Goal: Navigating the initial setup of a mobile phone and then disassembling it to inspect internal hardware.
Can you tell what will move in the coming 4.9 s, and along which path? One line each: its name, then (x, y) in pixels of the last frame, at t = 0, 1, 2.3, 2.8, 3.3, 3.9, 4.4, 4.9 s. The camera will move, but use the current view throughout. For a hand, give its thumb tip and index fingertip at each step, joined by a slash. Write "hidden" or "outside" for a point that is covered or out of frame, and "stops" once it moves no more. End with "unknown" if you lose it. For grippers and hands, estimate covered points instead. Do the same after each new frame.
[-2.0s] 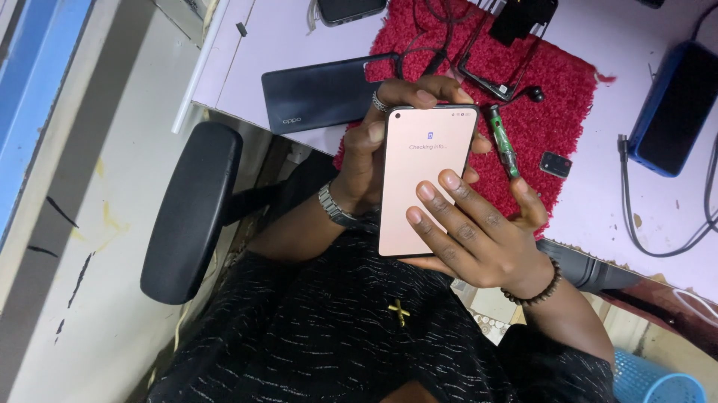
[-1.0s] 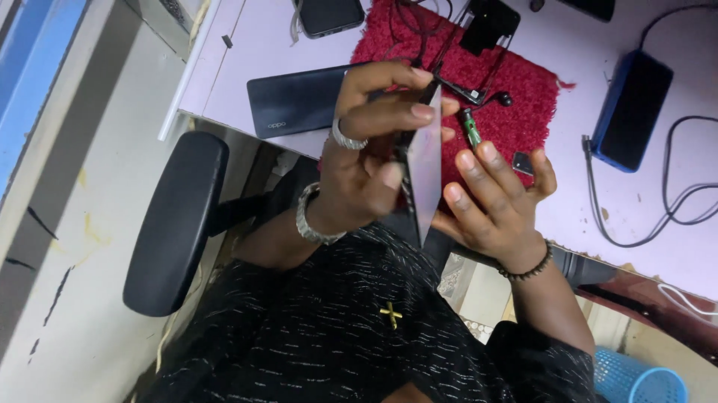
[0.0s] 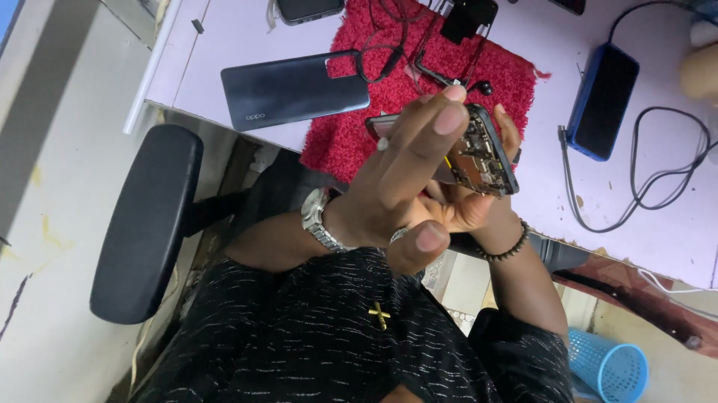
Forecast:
smartphone with back cover removed: (454, 148) (369, 117) (461, 122) (462, 130) (460, 128) (442, 114) (423, 115) (417, 116)
left hand: (433, 224)/(448, 107) (343, 64)/(324, 21) (487, 165)/(458, 181) (493, 163)/(470, 183) (489, 142)/(471, 174) (481, 127)/(463, 113) (462, 131)/(463, 106) (464, 147)/(453, 109)
right hand: (434, 160)/(445, 131) (419, 163)/(432, 128) (502, 197)/(512, 156) (506, 183)/(514, 149) (498, 167)/(507, 140) (492, 134)/(496, 125) (479, 152)/(483, 128) (465, 166)/(467, 133)

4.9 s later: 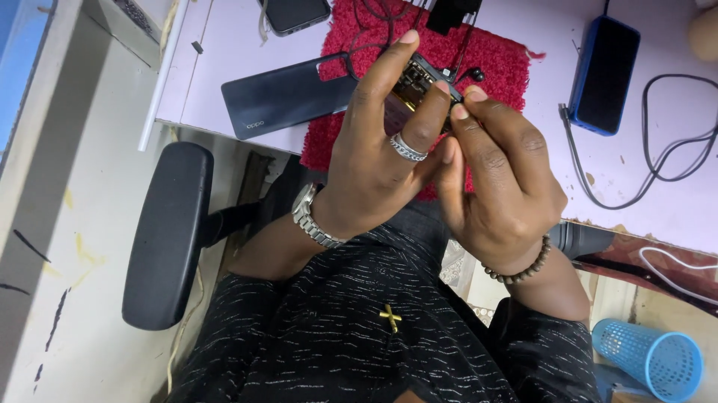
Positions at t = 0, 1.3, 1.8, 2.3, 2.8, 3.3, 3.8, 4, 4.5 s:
smartphone with back cover removed: (408, 98) (368, 74) (429, 123) (418, 132) (420, 139) stops
left hand: (460, 127)/(443, 89) (327, 88)/(343, 5) (457, 161)/(430, 83) (453, 158)/(419, 80) (486, 180)/(433, 173) (441, 204)/(398, 132) (437, 201)/(401, 133) (433, 202)/(404, 140) (434, 200)/(410, 141)
right hand: (456, 139)/(456, 108) (388, 143)/(396, 113) (441, 165)/(440, 122) (479, 125)/(445, 126) (525, 124)/(467, 130) (504, 126)/(451, 127) (508, 129)/(456, 122) (506, 129)/(458, 123) (517, 126)/(457, 126)

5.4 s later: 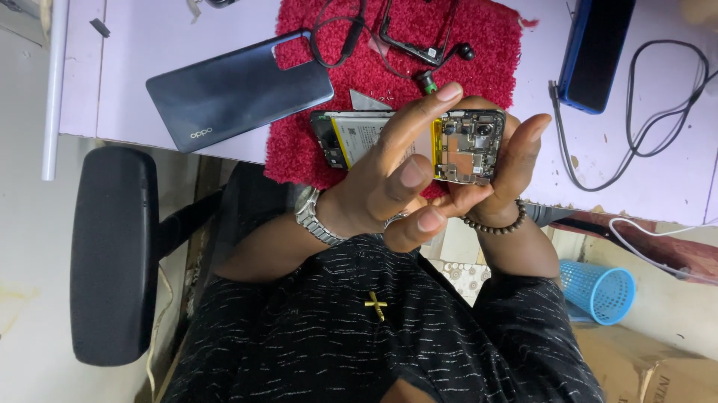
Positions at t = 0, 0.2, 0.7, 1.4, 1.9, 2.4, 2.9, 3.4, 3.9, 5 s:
smartphone with back cover removed: (411, 143) (411, 144) (409, 141) (411, 142) (361, 111) (288, 94) (311, 103) (303, 101) (306, 109) (360, 169)
left hand: (435, 216)/(422, 175) (434, 214)/(421, 178) (440, 205)/(426, 170) (439, 207)/(427, 167) (333, 191)/(217, 30) (194, 49)/outside (229, 35)/outside (229, 37)/(277, 11) (228, 41)/(277, 18) (318, 141)/(287, 58)
right hand: (544, 121)/(446, 114) (542, 120)/(446, 116) (542, 116)/(448, 115) (542, 117)/(447, 116) (529, 182)/(401, 140) (519, 202)/(391, 170) (505, 215)/(391, 186) (502, 213)/(397, 195) (428, 194)/(389, 179) (405, 218)/(349, 139)

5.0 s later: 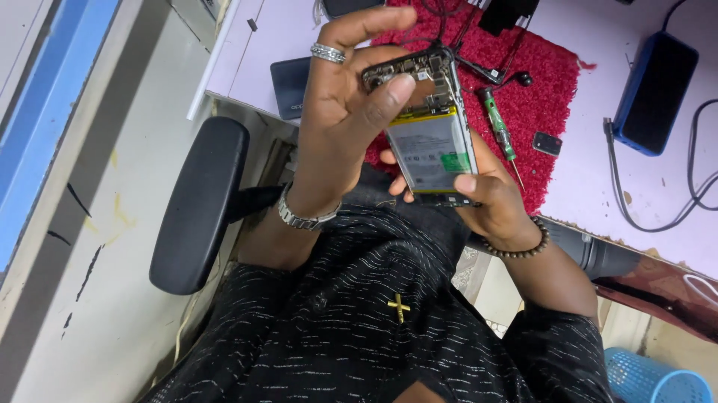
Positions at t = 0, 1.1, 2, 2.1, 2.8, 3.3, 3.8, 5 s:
smartphone with back cover removed: (424, 129) (419, 141) (412, 166) (417, 161) (398, 137) (385, 122) (397, 127) (488, 112)
left hand: (404, 84)/(396, 27) (420, 93)/(417, 73) (372, 105)/(426, 64) (369, 134)/(437, 70) (301, 87)/(425, 40) (293, 79)/(374, 71) (297, 103)/(409, 37) (381, 146)/(423, 98)
right hand: (453, 179)/(415, 123) (452, 186)/(406, 145) (421, 227)/(443, 154) (440, 213)/(436, 152) (475, 171)/(434, 157) (388, 208)/(439, 139) (395, 188)/(443, 135) (544, 152)/(489, 109)

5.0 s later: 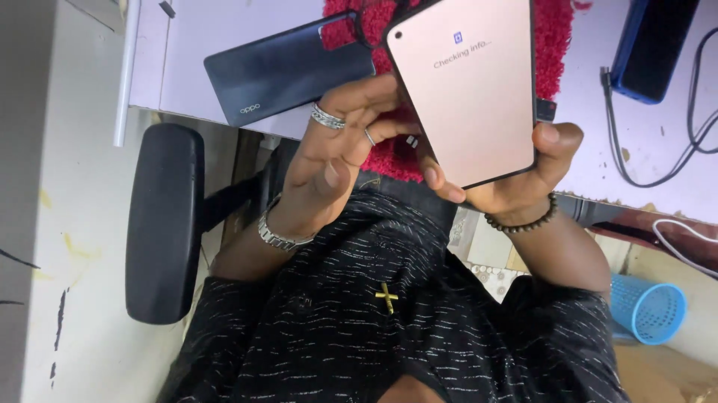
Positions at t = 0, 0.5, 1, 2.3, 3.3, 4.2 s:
smartphone with back cover removed: (469, 90) (470, 86) (442, 41) (379, 82) (396, 94) (400, 99)
left hand: (341, 166)/(387, 86) (352, 176)/(394, 88) (298, 1)/outside outside/(429, 42) (349, 13)/(455, 95) (349, 6)/(451, 56)
right hand: (539, 132)/(470, 87) (542, 139)/(464, 91) (404, 120)/(492, 63) (436, 169)/(467, 117) (465, 134)/(485, 124) (443, 110)/(457, 100)

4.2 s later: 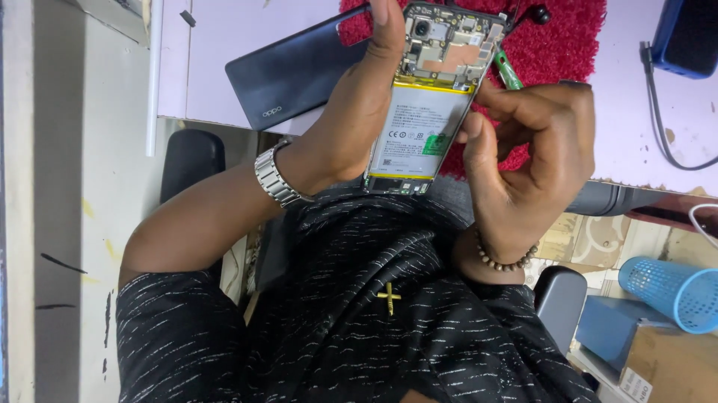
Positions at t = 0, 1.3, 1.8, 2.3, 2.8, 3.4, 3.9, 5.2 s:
smartphone with back cover removed: (432, 98) (482, 172) (471, 115) (480, 119) (476, 113) (474, 126) (482, 128) (473, 100)
left hand: (380, 9)/(483, 48) (478, 297)/(494, 133) (391, 191)/outside (407, 200)/outside (411, 198)/outside (422, 222)/(452, 7) (426, 218)/(470, 12) (405, 170)/outside
right hand: (479, 108)/(492, 96) (507, 215)/(508, 198) (443, 131)/(459, 135) (447, 134)/(464, 140) (448, 130)/(464, 135) (444, 164)/(462, 150) (454, 142)/(486, 143) (444, 129)/(481, 121)

